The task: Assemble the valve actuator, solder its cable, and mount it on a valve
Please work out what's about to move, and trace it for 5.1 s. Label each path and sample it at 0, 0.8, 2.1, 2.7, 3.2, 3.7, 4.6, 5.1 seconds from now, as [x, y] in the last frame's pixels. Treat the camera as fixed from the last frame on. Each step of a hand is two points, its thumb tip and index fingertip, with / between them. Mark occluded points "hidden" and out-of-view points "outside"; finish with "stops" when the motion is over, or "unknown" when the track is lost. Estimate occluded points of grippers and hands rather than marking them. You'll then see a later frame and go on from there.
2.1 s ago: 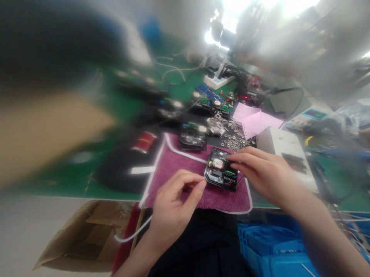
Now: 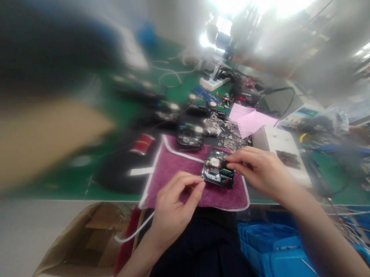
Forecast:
black valve actuator with circuit board and motor: [219, 168] [220, 168] [215, 163] [212, 162] [211, 161] [211, 160] [216, 161] [216, 161]
small black cylindrical tool: [225, 163] [246, 148] [226, 163] [225, 163] [221, 162] [224, 163] stops
left hand: [199, 185]/[202, 184] [202, 186]/[207, 183] [197, 171]/[200, 163] [198, 174]/[200, 167] [198, 176]/[201, 168] [198, 173]/[202, 167] unknown
right hand: [230, 163]/[227, 163] [256, 150]/[250, 146] [237, 166]/[230, 162] [231, 163]/[232, 166] [231, 162]/[224, 166] [225, 165]/[231, 156] [225, 166]/[211, 155] [231, 151]/[227, 146]

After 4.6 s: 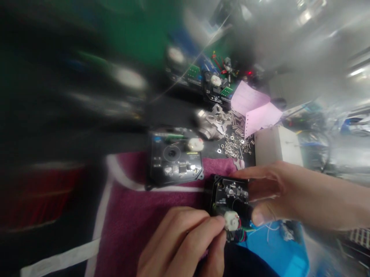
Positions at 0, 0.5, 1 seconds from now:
right hand: [251, 223]/[220, 191] [252, 183]/[237, 163] [233, 155]/[231, 154]

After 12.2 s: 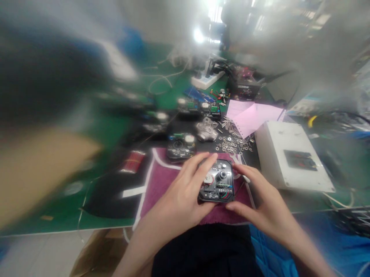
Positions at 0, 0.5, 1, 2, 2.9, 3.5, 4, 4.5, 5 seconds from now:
black valve actuator with circuit board and motor: [216, 182] [223, 176] [230, 169] [234, 169] stops
white cable: [126, 235] [220, 252] [303, 217] [362, 239] outside [363, 253] [330, 183] [324, 179] [324, 180]
right hand: [230, 202]/[236, 166] outside/[215, 225] [347, 221]/[346, 207] outside/[352, 258] [342, 215]/[352, 215] [338, 212]/[342, 205] [328, 159]/[334, 151] [321, 155]/[325, 150] [320, 156]/[326, 150]

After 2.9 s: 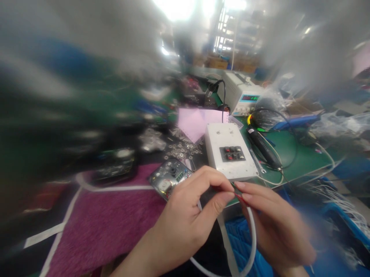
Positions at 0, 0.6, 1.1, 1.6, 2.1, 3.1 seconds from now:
white cable: [253, 239] [246, 231] [246, 171] stops
left hand: [226, 195]/[233, 195] [232, 181]/[215, 172] [234, 163]/[238, 155] [234, 162]/[240, 150] [234, 163]/[239, 150] [234, 163]/[235, 151]
right hand: [244, 199]/[241, 199] [247, 197]/[240, 191] [249, 150]/[251, 143] [245, 148]/[247, 144] [245, 149]/[247, 143] [241, 149]/[240, 145]

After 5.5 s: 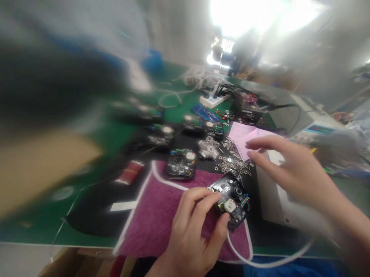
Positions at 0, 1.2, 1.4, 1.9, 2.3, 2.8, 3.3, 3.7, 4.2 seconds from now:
black valve actuator with circuit board and motor: [231, 200] [237, 202] [239, 205] [236, 222] [212, 194] [205, 206] [205, 224] [229, 225] [241, 219]
white cable: [272, 264] [272, 264] [272, 264] [272, 264] [318, 207] [303, 193] [308, 193] [327, 160] [295, 164]
silver metal valve: [208, 148] [309, 250] outside outside outside [230, 224] [230, 226] [227, 231] [221, 239]
left hand: [217, 214]/[220, 196] [241, 224]/[228, 181] [245, 230]/[228, 186] [229, 241]/[248, 202] [220, 199]/[214, 188] [209, 204]/[196, 171] outside/[201, 186] [251, 261]/[213, 195] [247, 252]/[219, 195]
right hand: [252, 155]/[249, 147] [322, 254]/[301, 211] outside/[298, 244] outside/[272, 264] outside/[253, 252] [225, 228]/[237, 208] [219, 245]/[235, 205] outside/[272, 239] [262, 255]/[269, 222]

